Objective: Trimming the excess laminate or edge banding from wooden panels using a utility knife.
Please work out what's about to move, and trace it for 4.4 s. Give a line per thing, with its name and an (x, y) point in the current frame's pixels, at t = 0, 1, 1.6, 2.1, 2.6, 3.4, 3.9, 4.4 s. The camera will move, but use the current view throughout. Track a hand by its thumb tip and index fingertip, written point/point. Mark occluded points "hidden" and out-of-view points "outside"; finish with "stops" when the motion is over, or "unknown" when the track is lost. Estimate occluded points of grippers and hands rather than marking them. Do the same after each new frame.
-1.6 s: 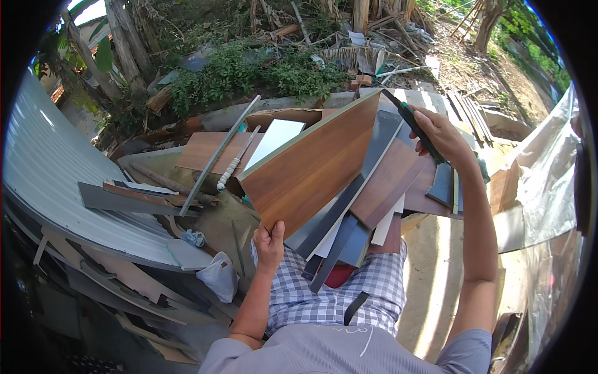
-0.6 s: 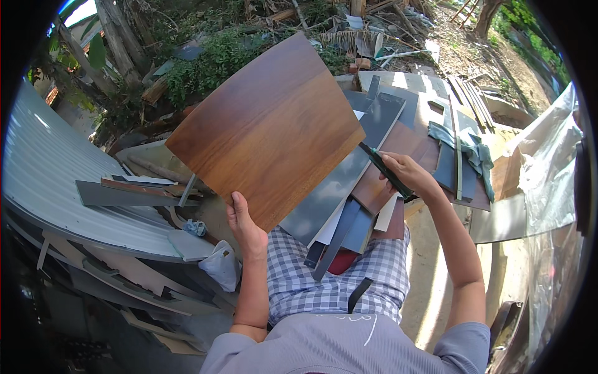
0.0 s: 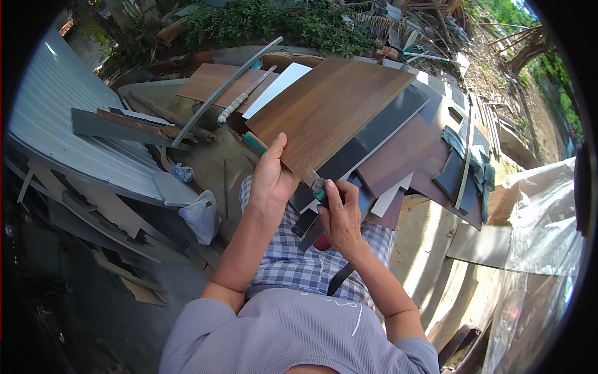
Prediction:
brown wood-grain panel: (327, 112) (341, 152) (352, 178) (355, 161) (346, 166) (349, 169) (325, 164) (392, 196)
green and black utility knife: (320, 190) (453, 145) (414, 127) (421, 143) (390, 141) (452, 103) (425, 182) (441, 240)
left hand: (279, 133)/(289, 129) (284, 129)/(291, 125) (324, 150)/(330, 146) (321, 181)/(336, 180) (325, 208)/(324, 207) (318, 210)/(317, 209) (265, 139)/(277, 136) (378, 135)/(366, 125)
right hand: (323, 206)/(329, 178) (440, 149)/(444, 139) (405, 134)/(407, 130) (418, 131)/(411, 134) (408, 160)/(405, 132) (456, 115)/(466, 113) (430, 180)/(417, 176) (431, 238)/(424, 228)

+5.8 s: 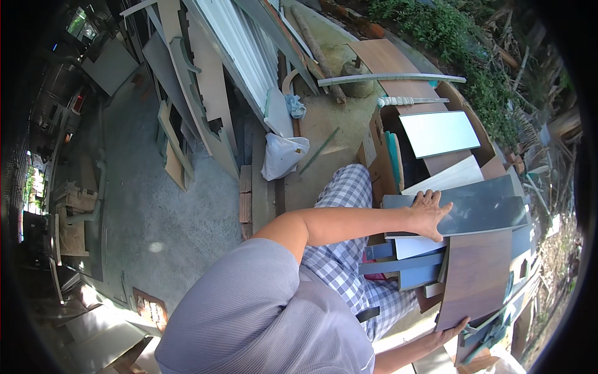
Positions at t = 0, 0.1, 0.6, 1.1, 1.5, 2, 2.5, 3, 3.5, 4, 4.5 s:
brown wood-grain panel: (477, 276) (477, 277) (477, 273) (474, 247) (480, 254) (487, 264) (489, 253) (491, 250) (498, 260) stops
green and black utility knife: hidden hidden hidden hidden hidden hidden hidden (452, 315) (431, 349) (436, 343) (415, 335)
long glossy dark gray panel: (462, 209) (463, 208) (461, 204) (467, 214) (462, 209) (463, 201) (466, 190) stops
left hand: (436, 243)/(448, 204) (436, 243)/(449, 205) (435, 239)/(446, 200) (439, 240)/(452, 202) (440, 237)/(451, 199) (428, 225)/(437, 189) (431, 216)/(437, 180) (433, 157)/(414, 137) (416, 124)/(412, 129) (407, 124)/(407, 127) (422, 113)/(416, 118)
right hand: (468, 318)/(467, 309) (468, 319)/(467, 310) (469, 313)/(468, 303) (474, 228)/(468, 218) (473, 203)/(467, 193) (475, 295)/(478, 289) (480, 292)/(478, 285) (475, 311)/(475, 305) (450, 347)/(450, 343) (450, 347)/(453, 334) (426, 338)/(430, 329)

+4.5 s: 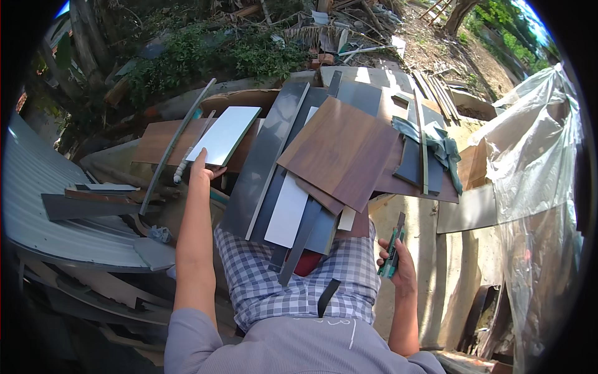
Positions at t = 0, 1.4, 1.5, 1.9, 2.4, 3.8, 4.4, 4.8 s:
green and black utility knife: (392, 248) (278, 231) (279, 227) (295, 204) (355, 135) (357, 172) (344, 180) (277, 261)
white panel with green edges: (224, 136) (301, 169) (299, 169) (295, 172) (291, 173) (284, 193) (269, 198) (256, 188)
left hand: (203, 146)/(207, 151) (276, 222)/(266, 208) (276, 222)/(266, 208) (273, 218)/(268, 209) (268, 220)/(265, 211) (247, 209)/(232, 189) (248, 192)/(255, 188) (239, 191)/(257, 192)
right hand: (400, 238)/(396, 230) (289, 251)/(271, 215) (291, 249)/(273, 214) (307, 226)/(293, 194) (357, 149)/(357, 123) (352, 161)/(348, 156) (346, 194)/(343, 172) (296, 271)/(268, 248)

